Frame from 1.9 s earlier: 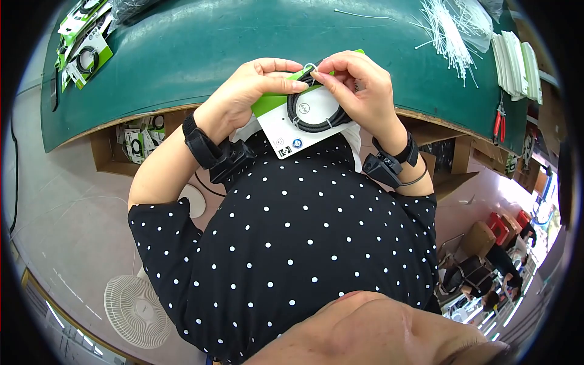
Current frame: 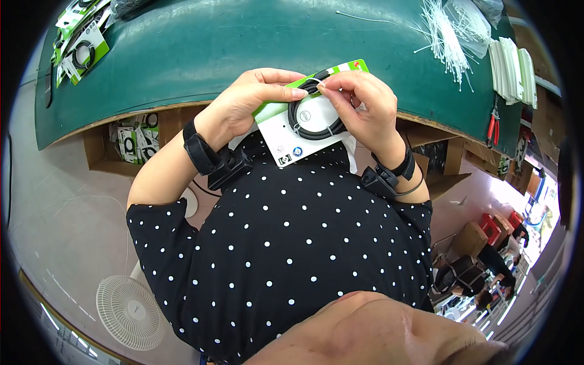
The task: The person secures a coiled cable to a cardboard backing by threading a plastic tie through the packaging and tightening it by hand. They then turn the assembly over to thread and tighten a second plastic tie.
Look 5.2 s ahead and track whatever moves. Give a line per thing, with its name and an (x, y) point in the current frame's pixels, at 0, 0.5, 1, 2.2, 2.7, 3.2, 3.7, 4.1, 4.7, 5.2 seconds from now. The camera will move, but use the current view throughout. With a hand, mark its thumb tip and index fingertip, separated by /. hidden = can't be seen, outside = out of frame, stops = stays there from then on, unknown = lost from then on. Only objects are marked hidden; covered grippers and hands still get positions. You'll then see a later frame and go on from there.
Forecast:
green and white cardboard backing card: (315, 114) (315, 114) (317, 114) (349, 91) (336, 47) (331, 57) (326, 60) (326, 60) (316, 53) (333, 63)
coiled black cable: (317, 111) (317, 111) (318, 112) (333, 98) (323, 54) (325, 68) (324, 70) (324, 70) (301, 61) (316, 71)
white plastic zip tie: (316, 80) (313, 79) (310, 83) (304, 70) (300, 33) (304, 49) (303, 51) (302, 51) (276, 42) (292, 49)
left hand: (299, 94)/(307, 81) (302, 93)/(307, 80) (304, 93)/(309, 80) (304, 80)/(313, 55) (297, 48)/(293, 25) (304, 62)/(299, 37) (300, 63)/(297, 41) (299, 62)/(298, 41) (277, 53)/(278, 35) (287, 57)/(292, 38)
right hand: (325, 89)/(331, 88) (324, 88)/(328, 85) (323, 92)/(325, 88) (348, 90)/(345, 63) (392, 47)/(407, 32) (347, 56)/(354, 45) (328, 45)/(336, 28) (329, 40)/(337, 28) (355, 37)/(347, 17) (318, 72)/(321, 46)

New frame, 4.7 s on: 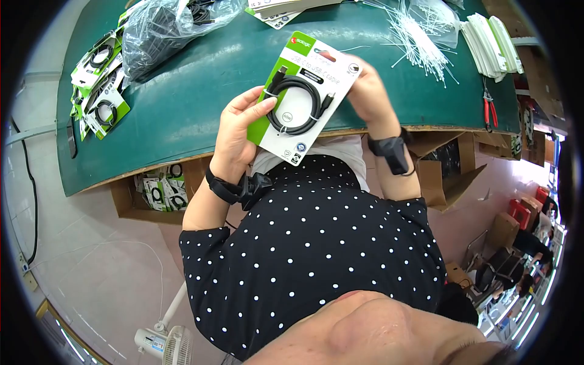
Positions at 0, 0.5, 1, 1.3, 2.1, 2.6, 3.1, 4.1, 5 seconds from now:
green and white cardboard backing card: (303, 96) (317, 102) (316, 101) (315, 100) (283, 74) (292, 90) (293, 97) (292, 98) (295, 94)
coiled black cable: (293, 105) (306, 111) (305, 112) (299, 113) (287, 81) (295, 91) (294, 99) (296, 99) (299, 96)
white plastic zip tie: (270, 94) (285, 96) (283, 97) (280, 100) (265, 84) hidden hidden hidden hidden
left hand: (272, 103)/(271, 87) (280, 105)/(281, 88) (277, 103)/(280, 83) (287, 110)/(279, 78) (277, 85)/(246, 61) (284, 91)/(266, 69) (282, 93)/(272, 82) (288, 122)/(290, 111) (295, 122)/(294, 110)
right hand: (332, 73)/(321, 57) (310, 110)/(306, 88) (307, 110)/(301, 86) (302, 111)/(292, 84) (311, 69)/(312, 52) (301, 74)/(297, 64) (295, 82)/(290, 72) (319, 116)/(311, 106) (299, 82)/(294, 69)

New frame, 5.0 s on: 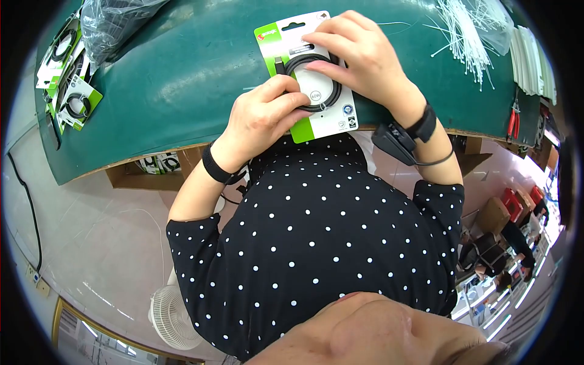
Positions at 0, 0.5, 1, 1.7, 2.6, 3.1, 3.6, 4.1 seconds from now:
green and white cardboard backing card: (308, 78) (308, 78) (309, 81) (301, 84) (297, 89) (306, 87) stops
coiled black cable: (312, 82) (313, 82) (313, 83) (306, 87) (303, 90) (310, 88) stops
left hand: (305, 114)/(305, 101) (305, 112)/(304, 99) (283, 102)/(289, 86) (269, 100)/(277, 84) (277, 113)/(274, 101) (280, 110)/(288, 91) (296, 120)/(307, 106) (301, 117)/(307, 108)
right hand: (314, 62)/(309, 46) (318, 64)/(315, 51) (316, 64)/(313, 51) (301, 115)/(307, 104) (299, 121)/(299, 113) (319, 67)/(312, 56) (334, 109)/(330, 100) (334, 113)/(328, 104)

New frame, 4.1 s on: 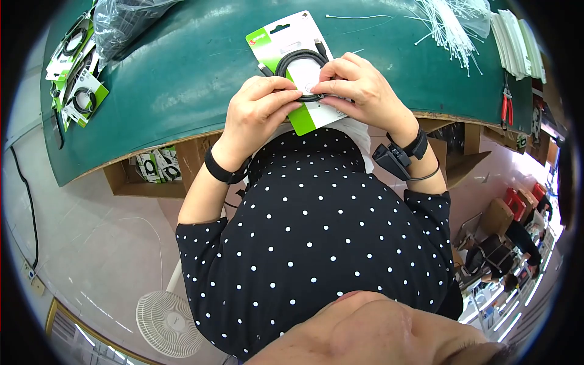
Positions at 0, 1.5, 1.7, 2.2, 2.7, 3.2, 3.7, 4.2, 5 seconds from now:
green and white cardboard backing card: (299, 73) (332, 43) (319, 45) (303, 55) (289, 48) (310, 185) (322, 199) (318, 200) (296, 48)
coiled black cable: (303, 76) (328, 49) (317, 55) (303, 72) (292, 64) hidden hidden hidden (302, 70)
white plastic zip tie: hidden (295, 52) (286, 59) (274, 76) (262, 69) (260, 95) (271, 120) (272, 107) (272, 76)
white plastic zip tie: hidden hidden hidden (433, 46) (412, 55) (337, 91) (340, 103) (339, 103) (342, 134)
left hand: (295, 103)/(299, 93) (324, 70)/(318, 43) (317, 79)/(308, 47) (302, 94)/(290, 57) (291, 88)/(278, 48) (306, 162)/(302, 138) (318, 184)/(315, 162) (314, 184)/(312, 154) (299, 96)/(291, 64)
right hand: (326, 98)/(319, 89) (359, 60)/(348, 43) (401, 43)/(393, 31) (434, 29)/(435, 28) (409, 54)/(410, 44) (350, 84)/(347, 78) (350, 97)/(347, 94) (349, 97)/(345, 94) (344, 96)/(338, 89)

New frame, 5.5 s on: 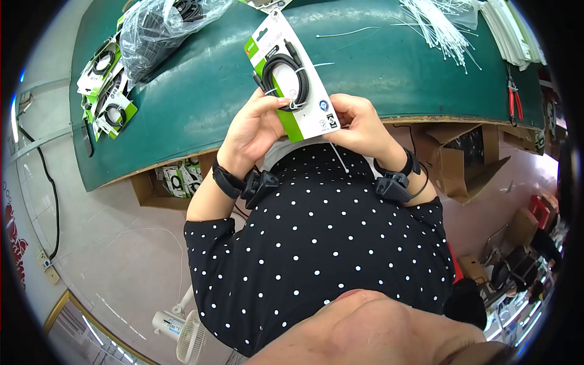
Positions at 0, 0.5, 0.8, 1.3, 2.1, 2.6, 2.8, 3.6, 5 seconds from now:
green and white cardboard backing card: (290, 80) (289, 82) (298, 78) (293, 73) (277, 69) (270, 71) (276, 70) (304, 80) (272, 70)
coiled black cable: (285, 81) (282, 85) (292, 80) (289, 72) (280, 74) (279, 77) (284, 79) hidden (278, 70)
white plastic zip tie: (270, 91) (273, 93) (275, 89) (269, 84) (258, 87) (262, 94) (266, 96) hidden (257, 83)
white plastic zip tie: (338, 155) (336, 161) (337, 149) (330, 135) (314, 108) (302, 88) (292, 89) hidden (307, 91)
left hand: (284, 99)/(285, 76) (280, 102)/(291, 86) (287, 98)/(292, 76) (284, 88)/(282, 75) (282, 94)/(271, 72) (287, 101)/(264, 72) (289, 104)/(269, 75) (282, 107)/(267, 90) (282, 88)/(267, 70)
right hand: (317, 131)/(321, 123) (319, 138)/(321, 128) (318, 118)/(314, 107) (321, 117)/(317, 95) (331, 95)/(330, 78) (298, 97)/(299, 83) (297, 92)/(298, 82) (307, 108)/(301, 104) (316, 107)/(311, 100)

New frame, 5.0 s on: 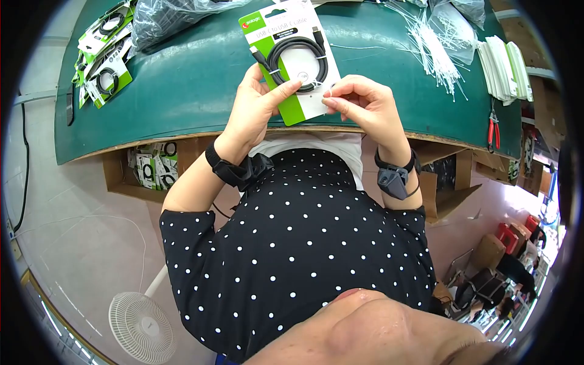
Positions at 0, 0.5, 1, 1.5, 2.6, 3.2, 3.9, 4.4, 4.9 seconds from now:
green and white cardboard backing card: (292, 62) (295, 65) (295, 67) (295, 67) (301, 62) (304, 66) (306, 78) (282, 63) (308, 81)
coiled black cable: (297, 64) (299, 64) (299, 65) (300, 64) (306, 60) (303, 65) (301, 76) (284, 74) (307, 88)
white plastic zip tie: (275, 71) (277, 71) (277, 71) (278, 71) (284, 70) (279, 74) (278, 82) (260, 80) (284, 86)
white plastic zip tie: (321, 89) (320, 85) (318, 86) (320, 88) (320, 89) (311, 92) (307, 103) (296, 100) (312, 115)
left hand: (300, 81)/(285, 63) (301, 81)/(287, 63) (300, 80)/(289, 64) (303, 80)/(289, 62) (309, 80)/(293, 60) (301, 83)/(293, 66) (289, 89)/(296, 73) (283, 91)/(273, 64) (304, 104)/(298, 75)
right hand: (327, 104)/(324, 97) (319, 95)/(322, 88) (318, 98)/(322, 93) (321, 102)/(324, 96) (326, 97)/(327, 94) (329, 107)/(324, 87) (326, 104)/(329, 94) (322, 123)/(317, 115) (332, 70)/(335, 53)

